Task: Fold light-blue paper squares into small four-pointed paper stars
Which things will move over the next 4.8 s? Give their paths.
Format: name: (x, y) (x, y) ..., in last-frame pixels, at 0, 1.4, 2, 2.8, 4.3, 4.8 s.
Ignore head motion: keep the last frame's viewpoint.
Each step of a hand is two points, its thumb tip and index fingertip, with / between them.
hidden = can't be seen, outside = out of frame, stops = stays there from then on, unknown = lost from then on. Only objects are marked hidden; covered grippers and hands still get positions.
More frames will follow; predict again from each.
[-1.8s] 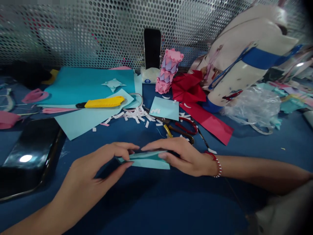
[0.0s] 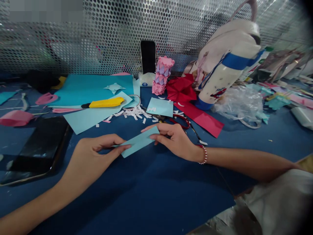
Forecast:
light-blue folded paper square: (140, 142) (142, 153) (137, 151) (135, 146) (137, 148) (137, 148)
left hand: (130, 143)/(125, 152) (124, 152)/(135, 147) (124, 168)/(136, 166) (122, 180)/(136, 157) unknown
right hand: (146, 137)/(143, 138) (147, 151)/(142, 149) (153, 158)/(153, 159) (146, 149)/(153, 153) (146, 146)/(154, 152) (146, 146)/(153, 152)

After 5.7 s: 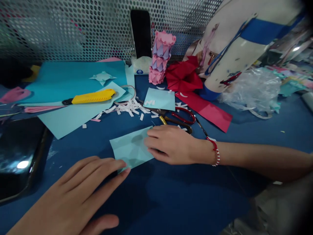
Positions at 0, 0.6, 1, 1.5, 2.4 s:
light-blue folded paper square: (134, 148) (134, 146) (140, 144) (138, 146) (137, 157)
left hand: (115, 212)/(132, 172) (134, 206)/(142, 166) (145, 191)/(157, 158) (154, 195)/(158, 158) (118, 163)/(137, 154)
right hand: (146, 149)/(152, 150) (147, 149)/(152, 151) (154, 126)/(153, 127) (151, 141)/(147, 145) (151, 152)/(139, 149)

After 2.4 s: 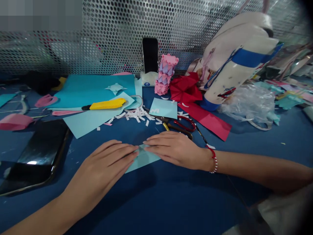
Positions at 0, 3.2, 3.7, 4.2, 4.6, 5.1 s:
right hand: (155, 154)/(144, 151) (151, 193)/(150, 148) (154, 185)/(156, 148) (155, 179)/(161, 151) (135, 213)/(132, 146) (150, 205)/(144, 151)

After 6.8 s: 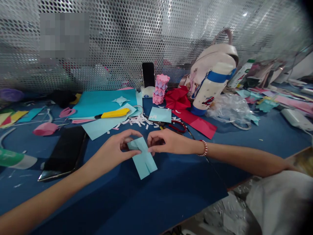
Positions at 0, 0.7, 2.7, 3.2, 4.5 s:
left hand: (143, 150)/(141, 138) (127, 178)/(146, 170) (134, 184)/(144, 168) (135, 183)/(145, 164) (136, 182)/(146, 164)
right hand: (144, 153)/(151, 149) (155, 175)/(155, 171) (148, 158)/(143, 158) (147, 156)/(145, 156) (146, 150)/(144, 154)

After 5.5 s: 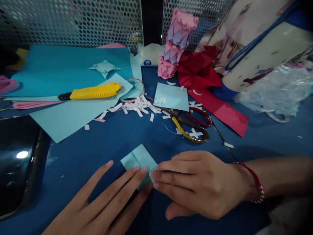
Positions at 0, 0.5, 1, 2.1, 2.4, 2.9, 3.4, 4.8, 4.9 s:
light-blue folded paper square: (141, 166) (141, 168) (143, 168) (145, 175) (143, 166) (145, 173) (153, 177) (163, 174) (163, 174)
left hand: outside/(149, 192) outside/(149, 198) (141, 232)/(152, 195) outside/(150, 203) (129, 168)/(121, 153) (134, 152)/(129, 140) (137, 212)/(153, 197) (165, 232)/(164, 183) (163, 234)/(166, 185)
right hand: (161, 220)/(155, 185) (165, 216)/(159, 182) (166, 200)/(165, 177) (148, 164)/(148, 163) (141, 159)/(136, 147) (146, 165)/(143, 159) (148, 158)/(145, 153) (178, 173)/(154, 164) (174, 183)/(152, 163)

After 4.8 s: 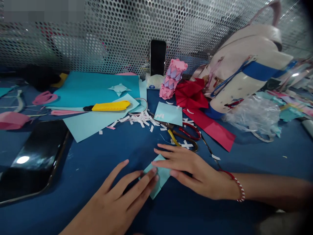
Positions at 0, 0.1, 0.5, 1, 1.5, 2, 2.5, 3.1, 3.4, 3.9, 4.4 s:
light-blue folded paper square: (157, 176) (157, 176) (154, 180) (157, 177) (156, 178) (154, 180) (153, 182) (153, 181) stops
left hand: (154, 231)/(158, 186) (152, 232)/(159, 187) (148, 225)/(157, 188) (149, 232)/(152, 189) outside/(154, 184) (152, 232)/(150, 188) (150, 228)/(150, 190) (151, 234)/(156, 193) (150, 232)/(154, 196) outside/(156, 193) (151, 234)/(158, 196)
right hand: (169, 174)/(150, 165) (166, 184)/(149, 165) (164, 197)/(143, 167) (179, 171)/(159, 142) (178, 184)/(157, 158) (165, 178)/(147, 160) (162, 193)/(144, 173) (161, 205)/(145, 171) (164, 181)/(145, 170) (159, 188)/(144, 170) (163, 182)/(145, 172)

